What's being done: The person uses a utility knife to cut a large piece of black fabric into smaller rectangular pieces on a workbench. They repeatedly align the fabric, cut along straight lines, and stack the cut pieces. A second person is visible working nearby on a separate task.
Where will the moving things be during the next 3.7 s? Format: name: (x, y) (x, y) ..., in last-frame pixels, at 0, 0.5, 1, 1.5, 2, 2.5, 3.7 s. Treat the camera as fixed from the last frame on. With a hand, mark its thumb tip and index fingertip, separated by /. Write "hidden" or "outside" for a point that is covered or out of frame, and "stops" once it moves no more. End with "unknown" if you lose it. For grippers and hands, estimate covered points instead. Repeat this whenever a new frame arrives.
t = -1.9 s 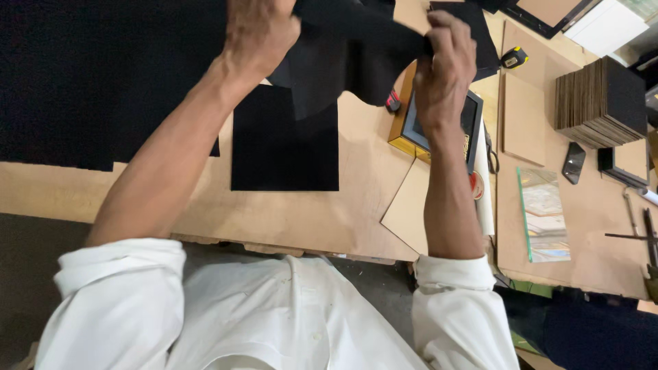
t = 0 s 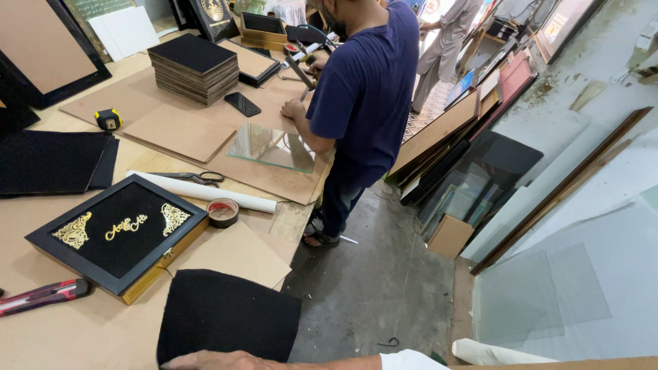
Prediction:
small cut piece of black fabric: (231, 317) outside outside outside outside outside (164, 253)
right hand: outside (229, 339)/(200, 302) outside outside/(24, 368) outside outside/(47, 369) (157, 172)/(167, 173)

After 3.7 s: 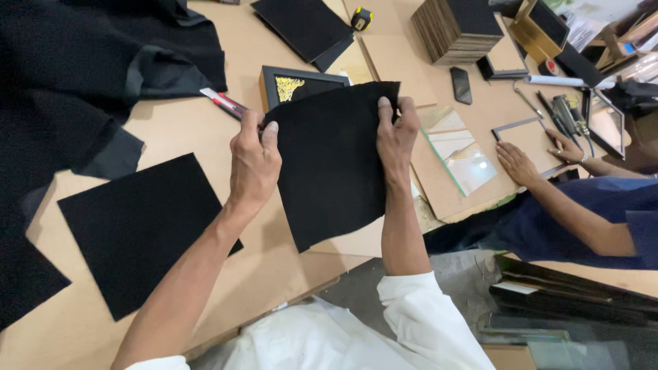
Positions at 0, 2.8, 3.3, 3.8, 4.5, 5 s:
small cut piece of black fabric: (331, 162) (321, 114) stops

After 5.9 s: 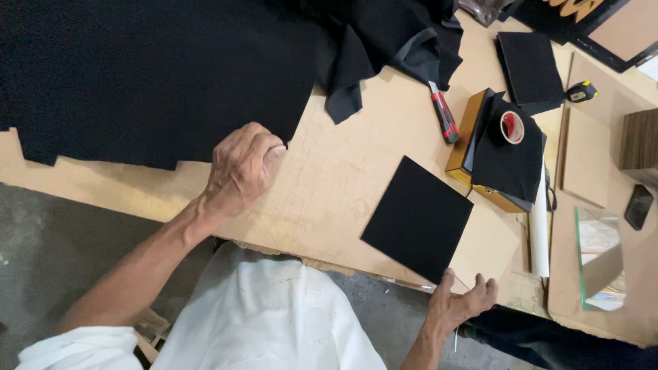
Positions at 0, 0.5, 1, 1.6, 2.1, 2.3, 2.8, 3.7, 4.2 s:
stiff black square template board: (417, 220) (413, 206) (413, 206) (413, 206) (413, 206) (413, 206) (413, 206) (427, 229) (424, 220)
large black fabric sheet: (170, 72) (170, 48) (191, 50) (229, 59) (227, 84) (403, 100) stops
left hand: (280, 148)/(273, 146) (277, 153)/(272, 149) (274, 181)/(273, 176) (298, 217)/(304, 212) (327, 224)/(323, 210) (307, 227)/(305, 208) (378, 131)/(385, 118) (423, 183)/(431, 165) (375, 246)/(377, 217)
right hand: (449, 269)/(474, 269) (337, 96)/(351, 77) (390, 39)/(408, 49) outside unknown

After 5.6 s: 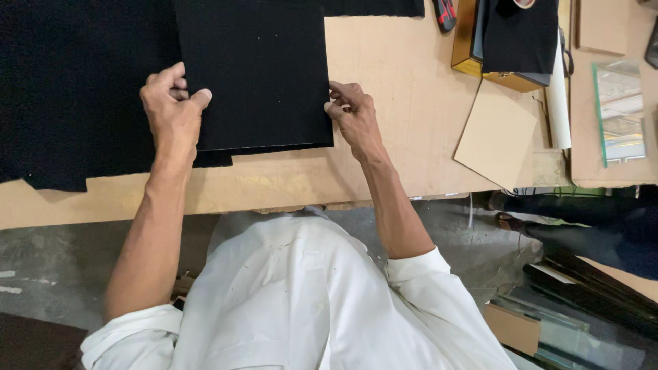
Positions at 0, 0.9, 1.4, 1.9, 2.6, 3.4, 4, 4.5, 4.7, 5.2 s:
red and black utility knife: (444, 10) (444, 10) (444, 10) (444, 10) (444, 10) (444, 10) outside outside outside (227, 14)
stiff black square template board: (257, 72) (254, 85) stops
left hand: (208, 95)/(184, 64) (208, 102)/(182, 75) (205, 101)/(182, 81) (205, 101)/(182, 82) (208, 101)/(188, 84) (207, 100)/(188, 85) (172, 63)/(152, 39) (203, 45)/outside (208, 57)/outside (212, 60)/outside
right hand: (327, 108)/(324, 83) (322, 113)/(321, 91) (320, 112)/(320, 90) (320, 113)/(321, 91) (323, 115)/(323, 90) (322, 114)/(323, 88) (431, 1)/outside outside outside (234, 7)/outside

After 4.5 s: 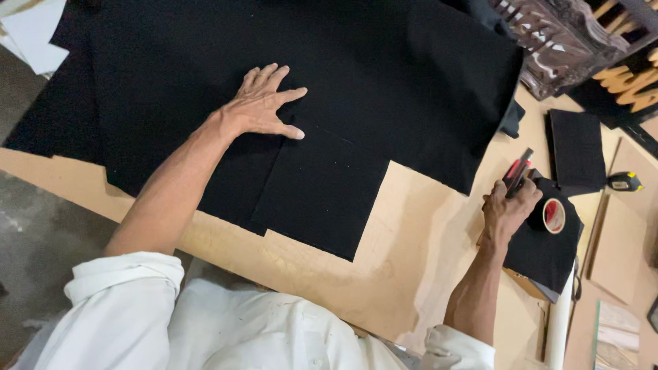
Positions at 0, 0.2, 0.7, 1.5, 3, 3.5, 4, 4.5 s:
red and black utility knife: (517, 173) (410, 138) (319, 118) (314, 117) (391, 158) (412, 173) (456, 174) (465, 143)
large black fabric sheet: (267, 108) (267, 108) (267, 108) (267, 108) (267, 108) (267, 108) (267, 108) (234, 76)
left hand: (300, 140)/(304, 91) (298, 149)/(302, 96) (299, 152)/(305, 100) (300, 151)/(304, 99) (290, 148)/(296, 96) (288, 147)/(293, 97) (322, 106)/(321, 83) (344, 81)/(352, 58)
right hand: (499, 179)/(512, 176) (417, 158)/(423, 138) (339, 135)/(328, 113) (337, 132)/(322, 112) (416, 177)/(398, 152) (435, 197)/(420, 168) (449, 179)/(460, 170) (448, 150)/(462, 148)

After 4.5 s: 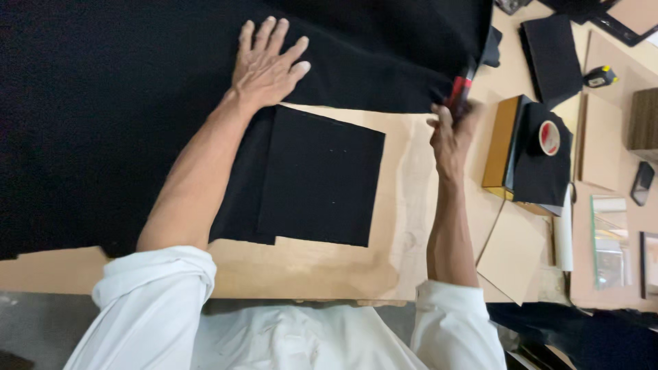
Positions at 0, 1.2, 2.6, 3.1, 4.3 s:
red and black utility knife: (460, 95) (301, 233) (297, 293) (298, 209) (277, 141)
large black fabric sheet: (190, 98) (145, 109) (152, 123) (117, 99) (117, 99)
left hand: (311, 58)/(311, 27) (179, 160)/(200, 113) outside (251, 154)/(262, 117) (256, 146)/(262, 102)
right hand: (441, 103)/(454, 97) (286, 254)/(310, 234) (280, 301)/(301, 284) (286, 230)/(310, 209) (272, 165)/(286, 137)

